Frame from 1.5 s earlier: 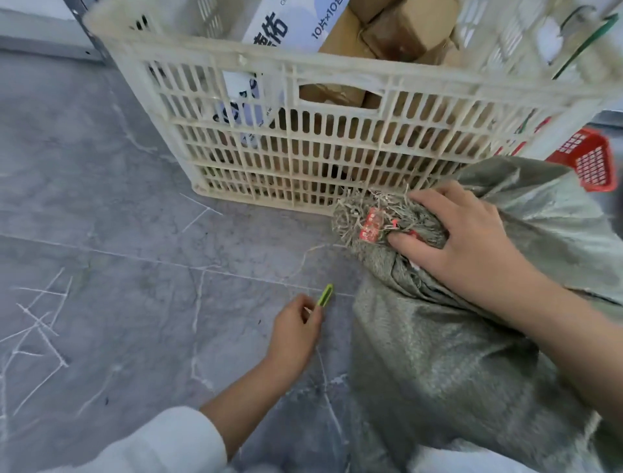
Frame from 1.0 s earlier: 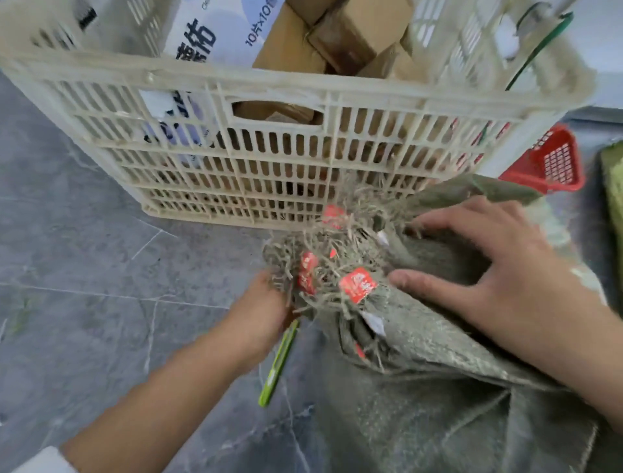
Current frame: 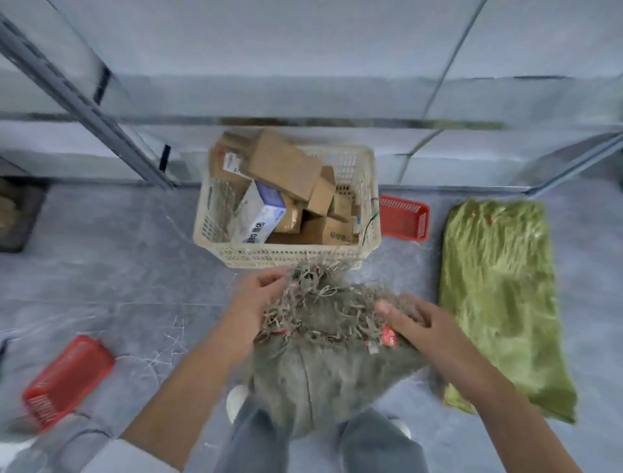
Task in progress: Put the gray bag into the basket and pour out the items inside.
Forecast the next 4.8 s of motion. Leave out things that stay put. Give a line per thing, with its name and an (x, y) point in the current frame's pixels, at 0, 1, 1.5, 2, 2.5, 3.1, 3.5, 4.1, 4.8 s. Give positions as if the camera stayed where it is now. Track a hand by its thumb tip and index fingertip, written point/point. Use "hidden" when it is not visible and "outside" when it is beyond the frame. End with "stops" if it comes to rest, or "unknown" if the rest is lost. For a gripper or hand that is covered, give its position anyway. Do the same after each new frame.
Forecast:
gray woven bag: (331, 351) (65, 374) (51, 305) (190, 195) (325, 251) (296, 172) (323, 193) (335, 193) (324, 170)
left hand: (293, 273)/(304, 278) outside (91, 165)/(138, 181) (102, 60)/(35, 92) (282, 253)/(285, 213) (299, 141)/(290, 143) (318, 152)/(304, 141) (297, 220)/(316, 192) (308, 133)/(305, 140)
right hand: (375, 310)/(370, 306) (338, 332)/(290, 317) outside/(46, 188) (195, 230)/(263, 256) (345, 229)/(358, 231) (304, 149)/(315, 111) (292, 179)/(299, 186) (322, 164)/(331, 159) (347, 167)/(340, 166)

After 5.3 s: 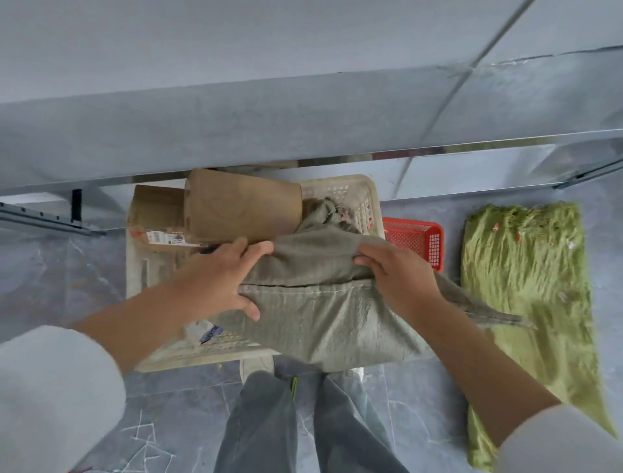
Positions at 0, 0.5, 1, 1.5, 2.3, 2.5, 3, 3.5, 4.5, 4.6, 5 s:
gray woven bag: (326, 297) (321, 300) (297, 311) (187, 343) hidden hidden hidden hidden hidden hidden hidden
left hand: (264, 321)/(271, 248) (241, 257)/(237, 252) (198, 272)/(196, 264) outside unknown
right hand: (361, 255)/(356, 269) (384, 323)/(396, 285) (429, 295)/(420, 299) outside unknown

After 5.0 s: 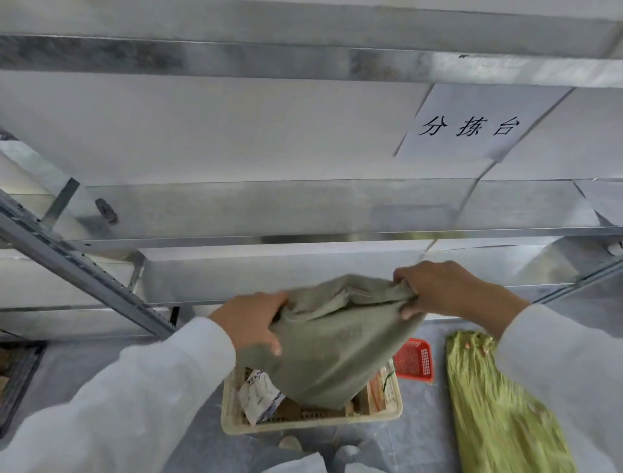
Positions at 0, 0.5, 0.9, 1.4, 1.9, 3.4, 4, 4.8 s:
gray woven bag: (331, 339) (321, 322) (335, 309) (334, 324) (329, 320) (352, 283) (360, 279) (371, 321)
left hand: (290, 347)/(298, 306) (284, 294)/(273, 292) (289, 285)/(297, 285) (298, 293)/(297, 286) (302, 281)/(295, 266) (307, 225)/(300, 197) (308, 175)/(297, 188) (283, 219)/(260, 227)
right hand: (395, 315)/(391, 284) (385, 271)/(369, 269) (398, 250)/(378, 243) (385, 256)/(379, 257) (405, 249)/(391, 241) (413, 223)/(420, 209) (456, 166)/(474, 181) (464, 262)/(508, 251)

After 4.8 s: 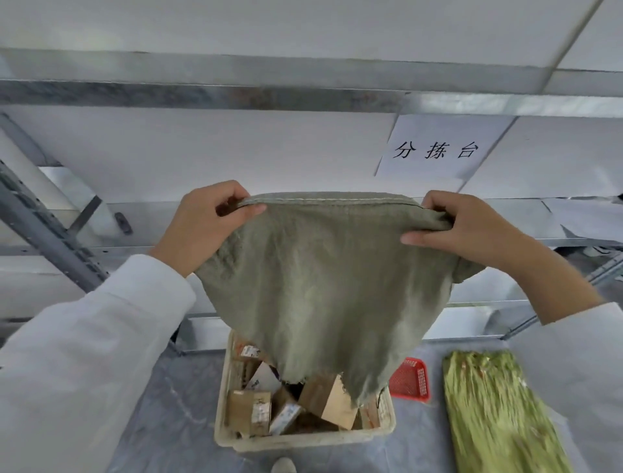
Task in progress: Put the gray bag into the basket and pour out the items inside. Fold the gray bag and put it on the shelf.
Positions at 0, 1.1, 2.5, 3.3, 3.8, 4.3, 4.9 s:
gray woven bag: (331, 283) outside outside hidden hidden hidden hidden
left hand: (264, 205)/(247, 212) outside unknown
right hand: (400, 236)/(432, 227) outside outside unknown

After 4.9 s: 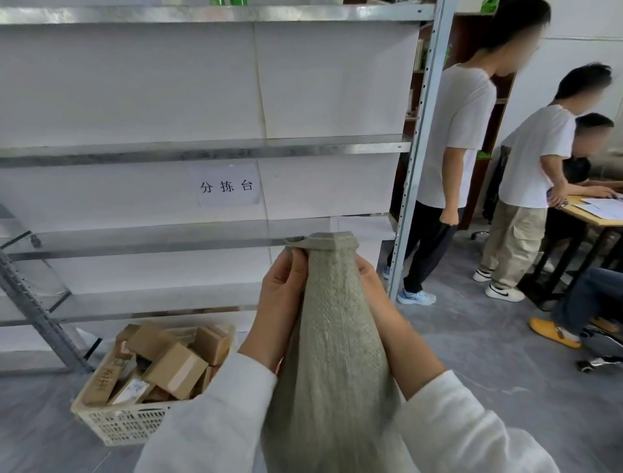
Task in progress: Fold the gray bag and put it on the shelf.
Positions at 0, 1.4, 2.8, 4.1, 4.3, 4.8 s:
gray woven bag: (331, 356) (319, 399) (325, 420) (304, 419) (315, 422) (333, 434)
left hand: (308, 251)/(325, 258) (294, 308)/(298, 309) (295, 339)/(294, 330) (288, 333)/(287, 310) (319, 376)/(314, 335) (325, 371)/(320, 340)
right hand: (336, 263)/(325, 277) (329, 307)/(326, 316) (359, 359)/(354, 351) (334, 329)/(327, 337) (342, 328)/(336, 323) (348, 376)/(341, 347)

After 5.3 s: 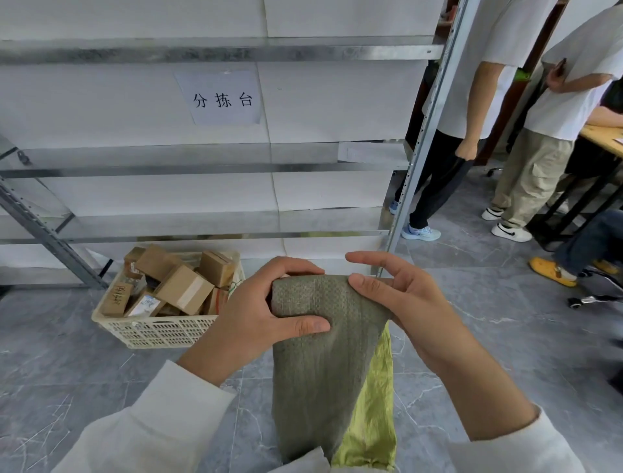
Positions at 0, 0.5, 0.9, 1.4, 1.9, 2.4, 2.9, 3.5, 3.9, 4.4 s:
gray woven bag: (321, 356) (331, 350) (329, 351) (336, 352) (326, 356) (340, 357) (336, 359) (329, 363) (326, 367) (324, 361)
left hand: (330, 322)/(321, 268) (321, 297)/(318, 263) (325, 304)/(312, 256) (316, 270)/(314, 269) (323, 267)/(316, 262) (343, 293)/(325, 248) (329, 277)/(313, 253) (337, 301)/(307, 242) (319, 286)/(298, 261) (316, 301)/(288, 251)
right hand: (353, 276)/(345, 255) (346, 306)/(342, 263) (350, 297)/(347, 283) (352, 289)/(353, 251) (353, 293)/(355, 270) (379, 263)/(360, 274) (361, 289)/(370, 274) (369, 264)/(350, 265) (354, 304)/(359, 253) (357, 279)/(355, 263)

